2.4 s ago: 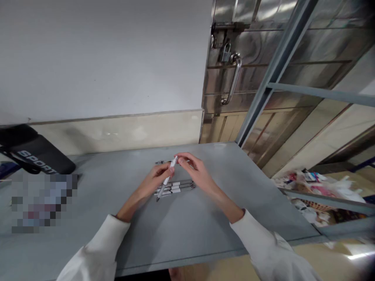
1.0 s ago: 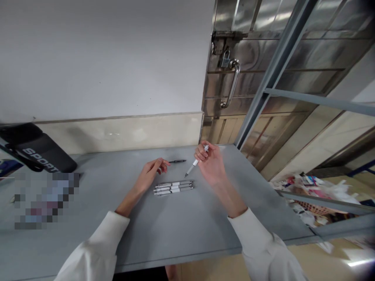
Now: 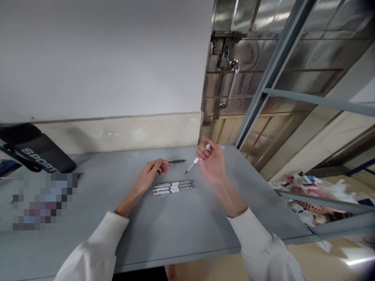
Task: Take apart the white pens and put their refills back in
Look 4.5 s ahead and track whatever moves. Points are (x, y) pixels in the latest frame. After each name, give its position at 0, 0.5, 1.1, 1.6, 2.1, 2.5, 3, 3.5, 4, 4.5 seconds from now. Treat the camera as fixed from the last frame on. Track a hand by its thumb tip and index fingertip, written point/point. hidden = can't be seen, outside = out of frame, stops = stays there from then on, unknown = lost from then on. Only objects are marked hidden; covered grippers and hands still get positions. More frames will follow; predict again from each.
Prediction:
white pen: (197, 160) (198, 158) (175, 168) (171, 171) (174, 180) stops
black pen: (173, 162) (173, 162) (173, 162) (173, 162) (173, 162) (170, 162) (171, 161) (166, 164) (165, 164) (165, 155)
left hand: (163, 160)/(171, 167) (165, 161)/(172, 165) (170, 166)/(171, 165) (161, 172)/(161, 173) (159, 181)/(160, 181) (162, 163)/(164, 161) (169, 162)/(171, 162) (169, 163)/(172, 163) (166, 165)/(169, 171) (166, 165)/(168, 173)
right hand: (209, 142)/(208, 143) (205, 142)/(208, 147) (178, 163)/(178, 166) (185, 168)/(186, 172) (185, 176)/(185, 179) (186, 165)/(184, 164) (179, 163)/(178, 162) (183, 161)/(180, 166) (183, 165)/(177, 169) (180, 165)/(176, 169)

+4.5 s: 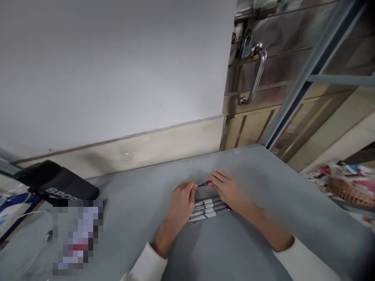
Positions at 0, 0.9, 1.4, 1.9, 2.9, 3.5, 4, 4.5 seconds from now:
black pen: (202, 185) (189, 189) (188, 185) (188, 188) (196, 197) (189, 194) (198, 195) (192, 199)
black pen tip section: hidden hidden hidden hidden hidden (221, 173) (217, 187) (214, 184)
left hand: (195, 185)/(198, 194) (195, 194)/(199, 191) (191, 191)/(195, 189) (193, 191)/(196, 188) (191, 191)/(202, 184) (187, 185)/(196, 181) (194, 186)/(203, 181) (193, 187)/(200, 179)
right hand: (211, 183)/(207, 188) (207, 186)/(208, 186) (207, 189)/(210, 183) (205, 189)/(206, 185) (209, 184)/(206, 181) (221, 173)/(218, 172) (214, 179)/(216, 187) (215, 178)/(214, 183)

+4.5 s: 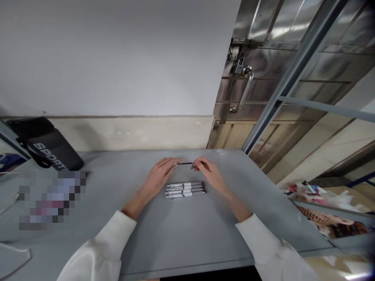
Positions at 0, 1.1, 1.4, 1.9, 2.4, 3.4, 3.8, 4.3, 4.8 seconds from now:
black pen: (174, 165) (167, 169) (167, 169) (167, 169) (168, 170) (165, 169) (165, 166) (165, 166) (171, 167)
thin pen refill: (185, 163) (188, 156) (189, 155) (191, 155) (193, 156) (192, 158) (194, 160) (192, 161) (186, 165)
black pen tip section: (195, 167) (202, 159) (202, 159) (204, 162) (208, 166) (206, 166) (211, 169) (209, 170) (203, 166)
right hand: (196, 161)/(195, 167) (203, 158)/(201, 156) (204, 157)/(202, 157) (207, 155)/(203, 161) (210, 154)/(206, 165) (208, 155)/(206, 164) (212, 154)/(211, 168) (210, 155)/(210, 170) (196, 164)/(194, 167)

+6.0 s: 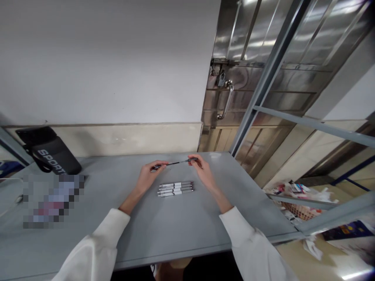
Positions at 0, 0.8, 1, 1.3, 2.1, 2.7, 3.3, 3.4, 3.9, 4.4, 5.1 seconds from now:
black pen: (159, 166) (160, 166) (160, 167) (161, 167) (173, 167) stops
left hand: (166, 166)/(168, 164) (166, 166)/(168, 164) (166, 166)/(169, 164) (166, 166)/(169, 164) (170, 169)/(173, 167) (172, 170)/(174, 168) (172, 170)/(173, 167) (172, 170)/(173, 167) (172, 170)/(173, 167) (173, 171)/(173, 167) (169, 166)/(166, 164)
right hand: (192, 160)/(189, 158) (192, 160)/(189, 160) (190, 162)/(188, 160) (188, 163)/(187, 162) (183, 166)/(181, 165) (186, 164)/(182, 165) (186, 163)/(183, 165) (186, 163)/(183, 164) (185, 164)/(183, 163) (184, 163)/(181, 164) (180, 170)/(176, 168)

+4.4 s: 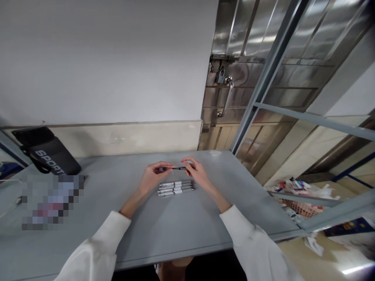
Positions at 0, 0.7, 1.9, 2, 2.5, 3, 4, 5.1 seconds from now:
black pen: (173, 168) (171, 167) (193, 161) stops
left hand: (173, 170)/(173, 166) (168, 165)/(166, 163) (160, 166)/(162, 171) (160, 168)/(162, 173) (161, 171)/(161, 177) stops
right hand: (184, 162)/(181, 163) (180, 169)/(176, 167) (202, 146)/(200, 152) (203, 146)/(200, 150) (202, 147)/(201, 149) (203, 148)/(201, 149) (203, 148)/(202, 150) (205, 149)/(204, 150)

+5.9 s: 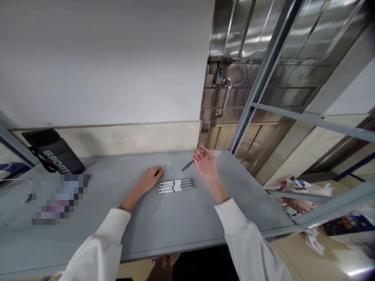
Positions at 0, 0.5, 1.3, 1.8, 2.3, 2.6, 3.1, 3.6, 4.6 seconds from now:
white pen: (176, 180) (176, 180) (176, 180) (176, 180) (176, 180) (176, 180) (176, 180) (176, 181) (174, 168)
black pen: (193, 161) (191, 160) (170, 173) (173, 179) (175, 178) (175, 178) (175, 178) (175, 178) (173, 165)
bunch of three white pens: (176, 187) (176, 187) (176, 187) (176, 187) (176, 187) (176, 187) (176, 187) (176, 187) (174, 173)
left hand: (163, 171)/(162, 177) (166, 166)/(168, 162) (166, 174)/(166, 174) (166, 178)/(167, 180) (158, 177)/(161, 175) (154, 184)/(158, 182) (153, 178)/(157, 176) (158, 172)/(162, 168) (161, 158)/(166, 158)
right hand: (204, 148)/(204, 149) (189, 153)/(189, 151) (182, 170)/(182, 173) (183, 173)/(183, 178) (196, 170)/(190, 171) (202, 179)/(197, 180) (200, 179)/(195, 176) (190, 171)/(184, 166) (186, 162)/(181, 159)

